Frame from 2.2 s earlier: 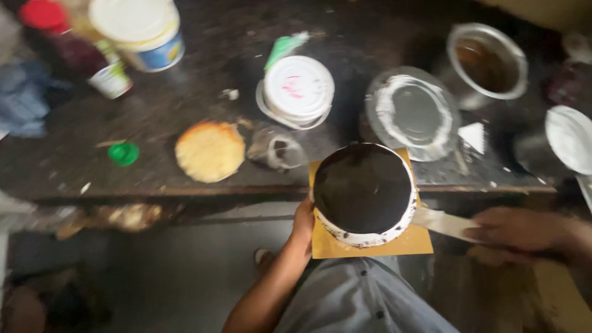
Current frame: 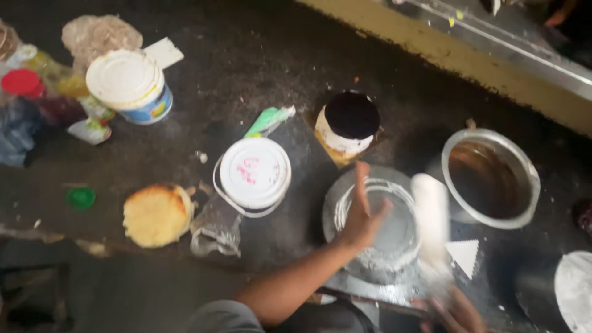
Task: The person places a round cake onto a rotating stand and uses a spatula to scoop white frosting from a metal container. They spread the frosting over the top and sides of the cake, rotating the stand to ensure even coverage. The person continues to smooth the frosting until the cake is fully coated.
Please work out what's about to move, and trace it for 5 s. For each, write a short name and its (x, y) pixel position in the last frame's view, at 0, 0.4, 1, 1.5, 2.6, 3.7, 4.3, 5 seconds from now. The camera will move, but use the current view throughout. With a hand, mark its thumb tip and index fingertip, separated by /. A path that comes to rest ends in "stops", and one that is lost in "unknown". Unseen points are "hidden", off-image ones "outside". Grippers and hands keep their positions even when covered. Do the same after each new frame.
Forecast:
black-handled icing spatula: hidden (422, 254) (412, 276) (227, 245) (185, 258) (391, 294) outside outside
round sponge cake: (158, 216) (158, 216) (158, 216) (158, 216) (152, 207) (389, 234) (398, 243) (398, 243)
grey rotating cake stand: (377, 225) (368, 232) (362, 221) (362, 221) (362, 221) (362, 221) (373, 232) (389, 249)
left hand: (380, 197)/(353, 164) (347, 208)/(323, 177) (334, 305)/(333, 292) (146, 249)/(145, 242) (138, 188)/(146, 185) (374, 204)/(374, 192) (346, 188)/(340, 179) outside

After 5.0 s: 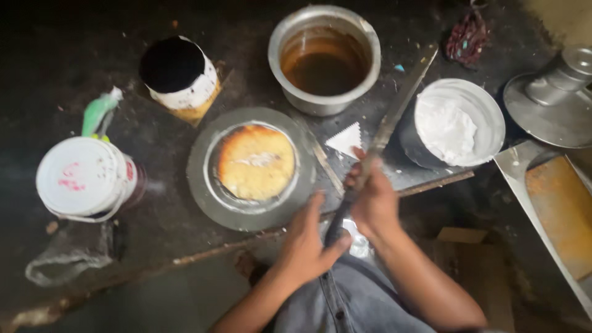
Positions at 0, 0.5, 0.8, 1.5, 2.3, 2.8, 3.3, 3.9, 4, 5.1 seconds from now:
black-handled icing spatula: (375, 153) (343, 209) (345, 169) (555, 166) (484, 161) (503, 159) (452, 184) (512, 143) (513, 140) (431, 194)
grey rotating cake stand: (252, 168) (252, 168) (252, 168) (252, 168) (252, 168) (252, 168) (252, 168) (252, 168) (252, 168) (237, 163)
metal container of white frosting: (455, 124) (455, 124) (455, 124) (468, 137) (428, 122) (429, 127) (427, 127) (425, 110) (426, 108) (426, 96)
left hand: (337, 235)/(311, 197) (288, 270)/(283, 261) (316, 229)/(307, 220) (431, 117)/(434, 105) (380, 118)/(374, 122) (415, 108)/(419, 101) (438, 96)/(434, 90) (387, 102)/(384, 105) (386, 103)/(382, 106) (195, 188)/(182, 173)
right hand: (374, 161)/(357, 155) (457, 127)/(466, 127) (356, 196)/(368, 173) (522, 167)/(503, 157) (492, 167)/(476, 160) (480, 161)/(465, 153) (449, 180)/(440, 179) (512, 145)/(501, 140) (515, 140)/(503, 133) (432, 201)/(433, 179)

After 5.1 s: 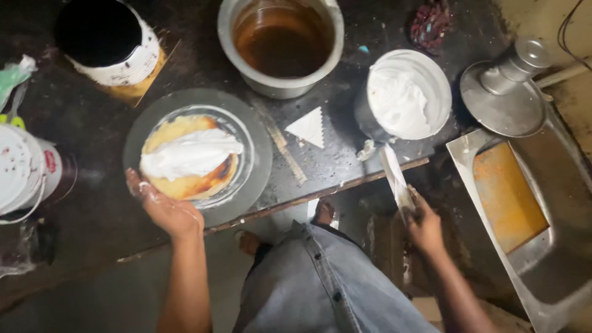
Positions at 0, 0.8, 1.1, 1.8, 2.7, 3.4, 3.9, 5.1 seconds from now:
black-handled icing spatula: (405, 203) (353, 168) (304, 154) (273, 153) (297, 140) (526, 121) (481, 112) (300, 159)
grey rotating cake stand: (198, 158) (209, 155) (204, 158) (207, 155) (211, 154) (211, 154) (211, 154) (226, 149)
metal container of white frosting: (406, 96) (406, 96) (406, 96) (406, 96) (406, 96) (406, 96) (440, 97) (418, 105)
left hand: (143, 187)/(131, 167) (169, 202)/(148, 183) (173, 205)/(146, 180) (187, 202)/(119, 181) (173, 203)/(133, 199) (382, 148)/(369, 129) (399, 131)/(386, 111) (197, 207)/(184, 204)
right hand: (406, 211)/(409, 188) (363, 183)/(349, 170) (295, 161)/(269, 154) (261, 142)/(256, 136) (302, 154)/(285, 138) (499, 116)/(491, 111) (475, 106)/(459, 99) (303, 165)/(291, 156)

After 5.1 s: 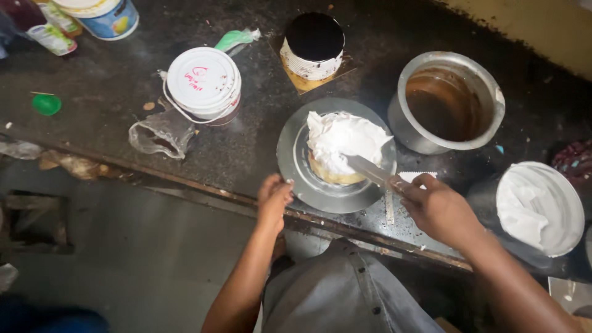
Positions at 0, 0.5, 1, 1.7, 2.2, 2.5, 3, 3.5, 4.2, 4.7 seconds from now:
black-handled icing spatula: (412, 192) (452, 182) (452, 185) (444, 192) (436, 192) (428, 195) (417, 197) (410, 202) (430, 194) (420, 193)
left hand: (293, 185)/(283, 177) (298, 197)/(294, 196) (285, 190)/(281, 183) (291, 191)/(286, 180) (304, 204)/(303, 204) (309, 203)/(307, 208) (309, 207)/(309, 204) (308, 204)/(307, 202) (311, 207)/(312, 209) (313, 206)/(317, 208)
right hand: (412, 199)/(405, 186) (426, 186)/(423, 178) (437, 202)/(432, 189) (430, 203)/(426, 186) (417, 199)/(412, 183) (416, 201)/(410, 186) (404, 203)/(400, 191) (405, 204)/(404, 194) (414, 202)/(412, 189) (412, 202)/(407, 188)

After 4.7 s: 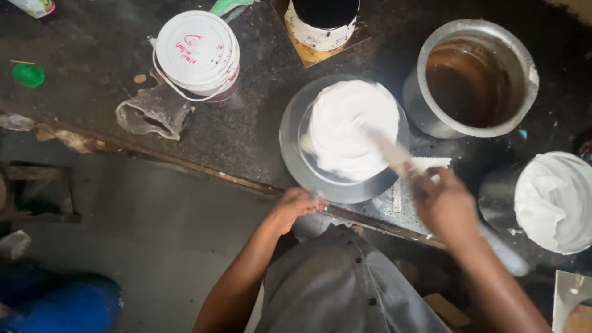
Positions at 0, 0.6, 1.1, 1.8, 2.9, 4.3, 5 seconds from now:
black-handled icing spatula: (427, 185) (441, 193) (431, 194) (424, 201) (414, 193) outside outside
left hand: (312, 191)/(316, 192) (309, 193)/(310, 192) (302, 189)/(301, 185) (309, 85)/(307, 89) (283, 171)/(288, 167) (416, 227)/(417, 218) (407, 207)/(398, 193)
right hand: (417, 194)/(413, 178) (423, 198)/(419, 184) (415, 198)/(413, 183) (417, 204)/(416, 192) (405, 199)/(404, 183) (591, 243)/(571, 226) outside

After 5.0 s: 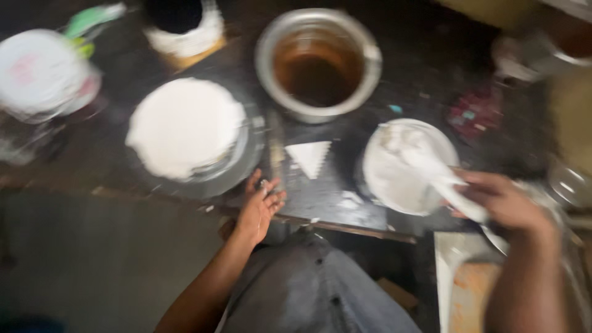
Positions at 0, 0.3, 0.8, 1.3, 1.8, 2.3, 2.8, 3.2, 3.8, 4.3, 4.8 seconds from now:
black-handled icing spatula: (467, 191) (323, 131) (128, 105) (148, 105) (145, 109) (138, 100) (138, 95) (224, 35) (501, 237) (461, 257) (417, 258)
grey rotating cake stand: (196, 141) (196, 141) (206, 122) (205, 120) (200, 117) (203, 119) (207, 121) (199, 130) stops
metal container of white frosting: (409, 167) (409, 167) (409, 167) (409, 167) (409, 167) (409, 167) (409, 167) (409, 167) (420, 170) (427, 195) (409, 159)
left hand: (267, 186)/(266, 175) (205, 185)/(214, 187) (193, 171)/(196, 161) (192, 165)/(197, 156) (191, 168)/(192, 153) (195, 168)/(199, 158) (197, 169)/(199, 157) (183, 176)/(178, 165) (379, 151)/(375, 150) (398, 165)/(399, 163) (364, 144)/(363, 146)
right hand: (456, 191)/(445, 175) (342, 152)/(320, 136) (134, 129)/(137, 127) (148, 125)/(150, 122) (148, 125)/(149, 122) (145, 120)/(143, 114) (142, 101)/(141, 96) (225, 46)/(234, 43) (466, 218)/(466, 218) (426, 234)/(419, 227) (422, 262)/(411, 263)

